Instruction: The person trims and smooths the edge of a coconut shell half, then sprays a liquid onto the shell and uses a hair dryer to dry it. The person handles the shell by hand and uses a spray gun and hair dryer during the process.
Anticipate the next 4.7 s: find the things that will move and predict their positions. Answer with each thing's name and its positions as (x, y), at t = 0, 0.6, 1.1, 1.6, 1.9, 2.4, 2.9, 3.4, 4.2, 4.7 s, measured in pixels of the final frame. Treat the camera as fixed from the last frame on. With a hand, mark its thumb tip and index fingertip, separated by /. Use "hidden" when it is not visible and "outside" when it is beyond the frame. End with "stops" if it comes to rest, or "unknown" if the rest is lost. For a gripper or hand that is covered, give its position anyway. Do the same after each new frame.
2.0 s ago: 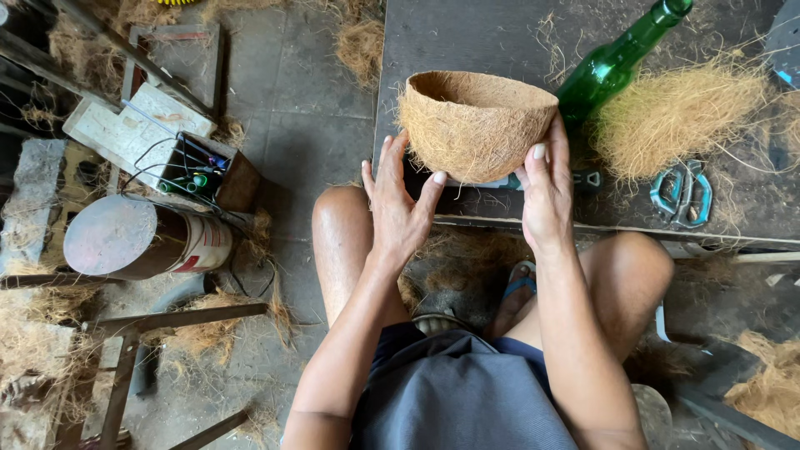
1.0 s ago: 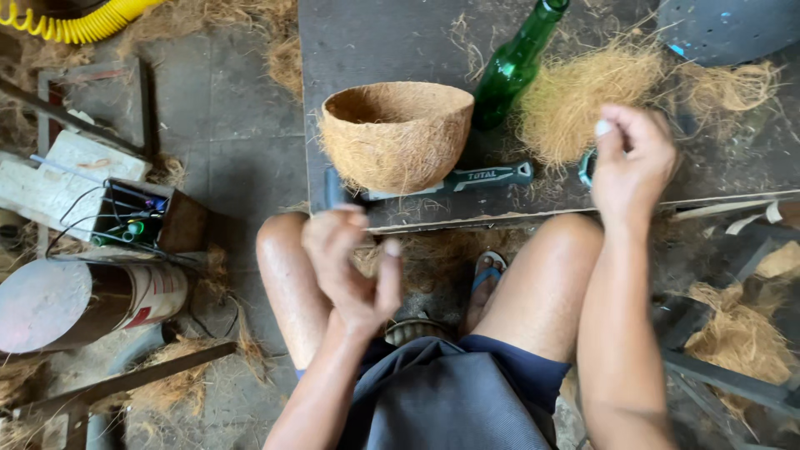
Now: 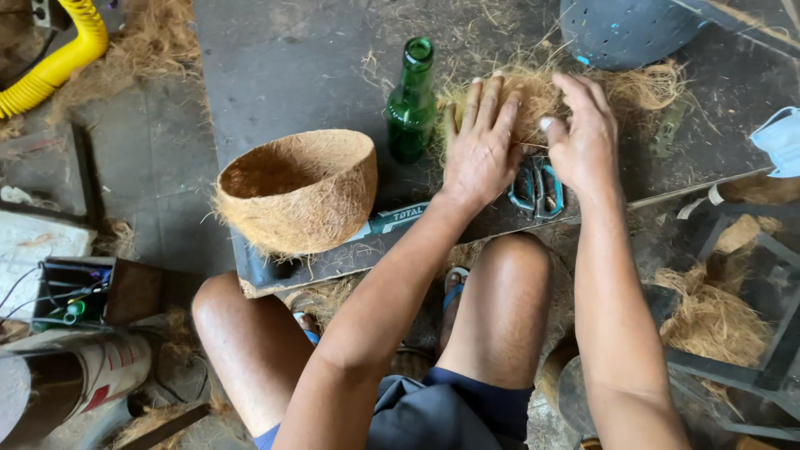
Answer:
brown coconut fiber half shell: (298, 191) (298, 191) (298, 191) (298, 191) (298, 191) (298, 191) (298, 191) (295, 194) (289, 199) (273, 214)
small tuft of coconut fiber: hidden hidden (573, 123) (557, 151) (456, 214) (324, 237) (302, 231) (306, 213) (304, 213) hidden
left hand: (520, 148)/(517, 90) (521, 134)/(529, 100) (520, 134)/(521, 95) (525, 189)/(517, 140) (459, 230)/(455, 206) (315, 248)/(316, 248) (274, 269)/(259, 254) (290, 228)/(282, 220) (281, 213)/(270, 222) (239, 256)/(193, 237)
right hand: (550, 122)/(557, 73) (573, 125)/(568, 79) (591, 115)/(597, 96) (564, 150)/(573, 147) (461, 202)/(470, 186) (332, 223)/(331, 200) (336, 208)/(338, 192) (331, 201)/(328, 197) (327, 205)/(327, 198) (375, 189)/(372, 178)

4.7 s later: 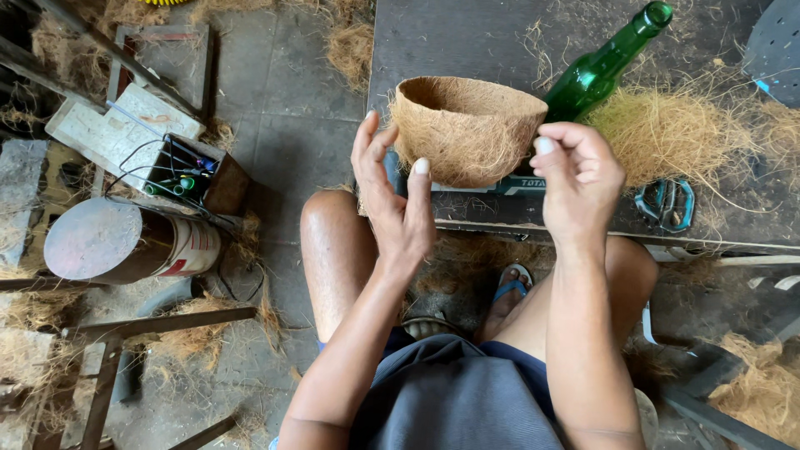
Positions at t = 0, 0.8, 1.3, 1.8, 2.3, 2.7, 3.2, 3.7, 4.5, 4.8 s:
left hand: (419, 161)/(393, 129) (418, 150)/(402, 118) (413, 152)/(397, 116) (408, 162)/(395, 130) (403, 171)/(376, 126) (454, 158)/(408, 101) (528, 261)/(517, 209) (631, 179)/(654, 142) (680, 159)/(708, 103) (665, 151)/(674, 115)
right hand: (542, 144)/(545, 132) (522, 157)/(539, 124) (513, 161)/(531, 129) (517, 163)/(524, 130) (518, 171)/(564, 126) (474, 150)/(498, 106) (710, 159)/(719, 135) (674, 179)/(665, 171) (694, 137)/(690, 139) (713, 139)/(713, 124)

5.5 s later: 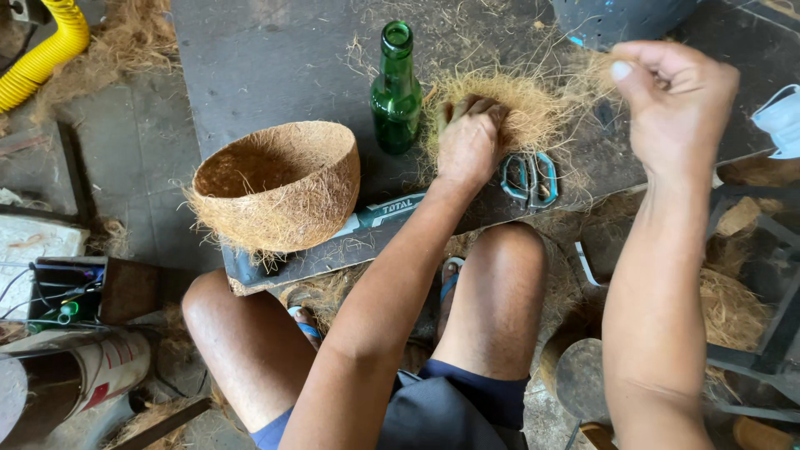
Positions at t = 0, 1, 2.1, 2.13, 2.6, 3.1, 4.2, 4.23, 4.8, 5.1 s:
small tuft of coconut fiber: (592, 77) (369, 221) (301, 228) (302, 224) (308, 204) (307, 210) hidden hidden hidden hidden
left hand: (511, 133)/(507, 110) (330, 305)/(323, 285) (291, 239)/(246, 210) (285, 236)/(243, 209) (303, 219)/(277, 188) (285, 220)/(259, 183) (301, 317)/(292, 304) (302, 315)/(293, 302) (328, 281)/(329, 279) (315, 288)/(315, 288)
right hand: (618, 65)/(615, 47) (378, 209)/(378, 195) (321, 212)/(318, 199) (324, 208)/(321, 196) (330, 190)/(327, 186) (356, 192)/(352, 180) (333, 275)/(329, 247) (335, 273)/(331, 248) (344, 271)/(344, 273) (369, 253)/(359, 254)

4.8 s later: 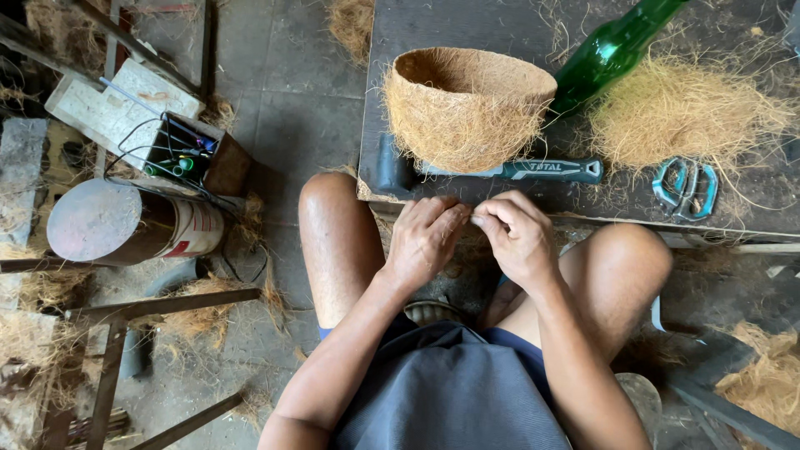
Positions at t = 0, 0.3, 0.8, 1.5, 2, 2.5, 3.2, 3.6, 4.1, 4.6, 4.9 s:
brown coconut fiber half shell: (469, 109) (469, 109) (469, 109) (469, 101) (469, 110) (465, 113) (469, 116) (466, 112) (471, 105) outside outside
left hand: (466, 214)/(467, 212) (454, 215)/(457, 214) (517, 158)/(536, 140) (494, 167)/(509, 143) (477, 190)/(457, 152) (403, 152)/(384, 111) (410, 144)/(388, 100) (376, 121)/(360, 80) (444, 84)/(443, 95) outside outside
right hand: (476, 211)/(476, 213) (525, 198)/(515, 196) (550, 127)/(551, 109) (535, 129)/(531, 125) (580, 121)/(580, 96) (549, 120)/(544, 84) (553, 140)/(547, 106) (552, 139)/(547, 111) (545, 148)/(534, 121) (534, 126)/(515, 103) (538, 55)/(505, 49)

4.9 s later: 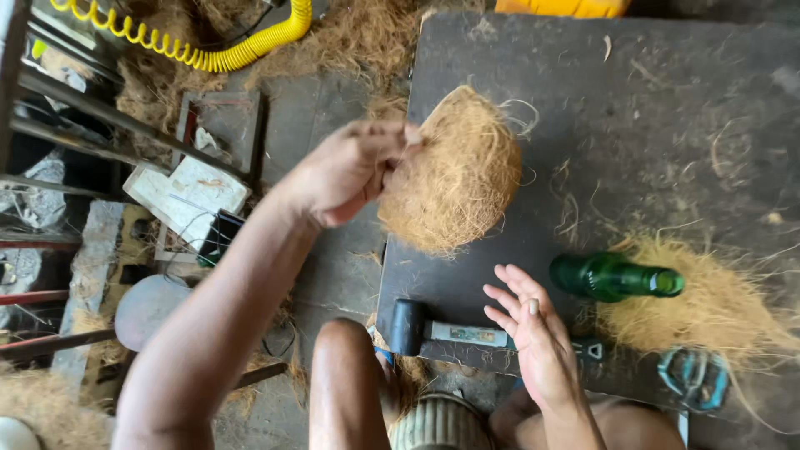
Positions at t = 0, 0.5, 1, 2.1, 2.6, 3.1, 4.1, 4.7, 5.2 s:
brown coconut fiber half shell: (452, 172) outside outside hidden hidden hidden outside outside outside
left hand: (407, 148)/(431, 145) outside outside outside outside outside outside outside outside

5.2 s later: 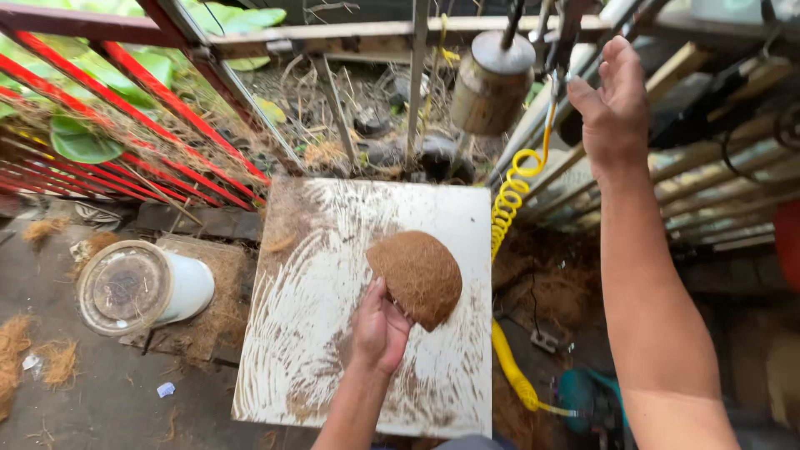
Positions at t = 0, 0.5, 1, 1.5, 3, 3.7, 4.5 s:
brown coconut fiber half shell: (416, 275) (413, 264) (394, 265) (375, 249) (339, 232) (354, 244) (356, 250)
metal spray gun with canister: (519, 63) (519, 55) (556, 52) (577, 58) (463, 320) stops
left hand: (381, 282)/(391, 267) (388, 279)/(379, 280) (367, 280)/(378, 266) (362, 265)/(347, 270) (326, 247)/(320, 236) (337, 254)/(342, 241) (341, 261)/(346, 249)
right hand: (576, 82)/(611, 43) (553, 17)/(540, 19) (589, 16)/(588, 26) (607, 18)/(605, 44) (467, 345)/(468, 316) (463, 346)/(465, 323) (460, 347)/(463, 327)

